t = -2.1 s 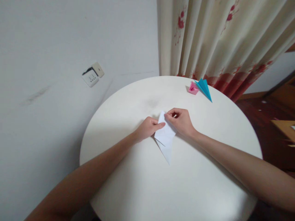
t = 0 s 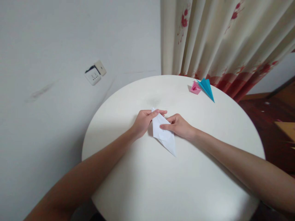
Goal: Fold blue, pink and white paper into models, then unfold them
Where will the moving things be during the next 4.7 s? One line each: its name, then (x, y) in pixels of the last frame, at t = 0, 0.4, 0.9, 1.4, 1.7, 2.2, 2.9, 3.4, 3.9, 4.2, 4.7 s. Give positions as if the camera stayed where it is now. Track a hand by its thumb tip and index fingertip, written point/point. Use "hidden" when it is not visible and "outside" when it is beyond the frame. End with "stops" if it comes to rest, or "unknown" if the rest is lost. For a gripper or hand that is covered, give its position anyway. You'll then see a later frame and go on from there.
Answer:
white folded paper: (163, 132) (164, 128) (165, 118) (163, 118) (162, 118) (163, 116) (164, 118) (166, 118) (169, 117) stops
left hand: (160, 111)/(165, 113) (151, 103)/(158, 105) (166, 120)/(159, 101) (159, 113)/(157, 104) (159, 112)/(156, 105) (157, 110)/(153, 100) (157, 110)/(155, 111) (157, 108)/(160, 108) (159, 111)/(162, 114) (162, 114)/(165, 116) (161, 113)/(164, 115)
right hand: (160, 128)/(163, 131) (161, 124)/(162, 126) (165, 113)/(165, 117) (163, 116)/(163, 107) (163, 117)/(165, 105) (172, 111)/(172, 101) (174, 109)/(173, 111) (174, 109)/(174, 111) stops

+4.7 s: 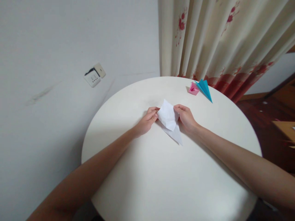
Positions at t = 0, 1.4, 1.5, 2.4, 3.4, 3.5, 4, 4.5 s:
white folded paper: (169, 120) (170, 116) (169, 115) (164, 123) (163, 125) (164, 125) (162, 124) (164, 127)
left hand: (160, 114)/(163, 116) (163, 121)/(160, 116) (164, 123)/(161, 115) (158, 125)/(158, 122) (156, 121)/(159, 121) (155, 120)/(160, 118) (158, 116)/(162, 111) (163, 127)/(167, 123)
right hand: (173, 108)/(174, 111) (178, 106)/(177, 108) (178, 105)/(177, 108) (171, 123)/(169, 121) (171, 120)/(168, 122) (170, 120)/(166, 120) (167, 123)/(168, 112) (168, 126)/(167, 118)

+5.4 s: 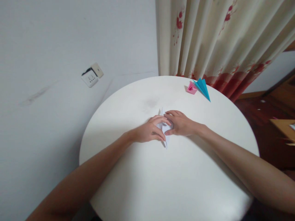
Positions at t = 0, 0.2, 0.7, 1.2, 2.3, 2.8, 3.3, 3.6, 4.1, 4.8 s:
white folded paper: (164, 128) (164, 128) (165, 128) (165, 129) (160, 114) (158, 115) (157, 117) (152, 114) (149, 113) (149, 107)
left hand: (164, 141)/(165, 142) (165, 143)/(166, 144) (167, 139)/(166, 115) (169, 144)/(164, 116) (158, 114)/(156, 108) (160, 117)/(161, 115) (161, 116)/(162, 114) (155, 111)/(156, 111) (151, 110)/(150, 110) (150, 107)/(153, 106)
right hand: (166, 135)/(162, 117) (165, 135)/(163, 118) (165, 135)/(163, 114) (168, 123)/(168, 117) (166, 114)/(168, 115) (163, 115)/(166, 111) (161, 115)/(165, 120) (157, 119)/(159, 122) (155, 124)/(156, 131) (156, 123)/(158, 128)

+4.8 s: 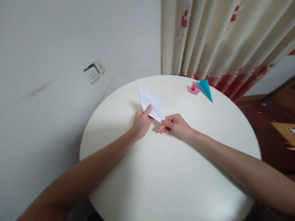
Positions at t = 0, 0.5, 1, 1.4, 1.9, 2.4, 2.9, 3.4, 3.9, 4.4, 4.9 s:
white folded paper: (152, 105) (152, 104) (153, 107) (151, 109) (147, 107) (157, 114) (160, 116) (158, 123) (159, 123) (162, 115) (161, 115)
left hand: (153, 105)/(156, 104) (154, 105)/(159, 104) (154, 105)/(157, 105) (155, 107)/(155, 107) (151, 105)/(150, 104) (162, 114)/(160, 115) (162, 113)/(161, 117) (160, 113)/(161, 116) (149, 101)/(156, 105) (160, 111)/(162, 112) (160, 113)/(157, 104)
right hand: (158, 121)/(160, 127) (158, 120)/(160, 128) (158, 121)/(160, 128) (157, 123)/(162, 130) (167, 111)/(166, 118) (162, 114)/(167, 119) (162, 115)/(169, 120) (161, 120)/(167, 125) (162, 120)/(168, 124) (165, 113)/(169, 119) (164, 114)/(167, 117)

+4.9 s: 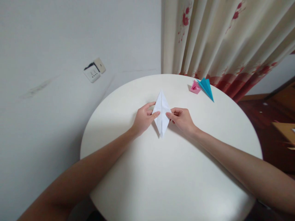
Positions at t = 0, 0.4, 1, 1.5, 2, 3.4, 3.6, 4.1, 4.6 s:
white folded paper: (162, 114) (163, 113) (161, 114) (161, 114) (158, 111) (158, 114) (156, 111) (158, 114) (157, 114)
left hand: (161, 112)/(158, 104) (160, 112)/(156, 101) (163, 115)/(160, 109) (164, 116)/(163, 113) (162, 113)/(160, 111) (163, 114)/(161, 113) (160, 111)/(160, 111) (163, 115)/(161, 112) (162, 114)/(162, 114)
right hand: (165, 113)/(168, 117) (168, 111)/(167, 113) (167, 113)/(168, 107) (165, 115)/(165, 111) (170, 109)/(170, 112) (168, 111)/(170, 109) (170, 109)/(169, 112) (164, 116)/(162, 118) (163, 117)/(163, 123)

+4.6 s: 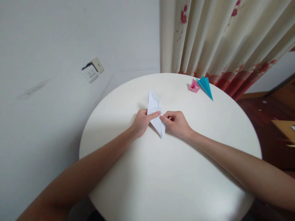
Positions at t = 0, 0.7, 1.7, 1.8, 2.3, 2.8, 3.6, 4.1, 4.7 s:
white folded paper: (156, 114) (155, 114) (157, 116) (156, 115) (159, 110) (161, 115) (166, 109) (164, 111) (162, 113)
left hand: (161, 113)/(160, 114) (160, 113)/(161, 113) (162, 115)/(162, 116) (161, 114)/(161, 115) (161, 113)/(162, 112) (165, 119)/(160, 113) (159, 111)/(159, 113) (163, 114)/(159, 110) (162, 112)/(162, 114)
right hand: (161, 116)/(162, 123) (164, 111)/(163, 116) (167, 106)/(165, 113) (161, 113)/(161, 120) (163, 112)/(163, 116) (161, 115)/(165, 121) (165, 111)/(168, 116) (164, 113)/(164, 116) (165, 111)/(164, 118)

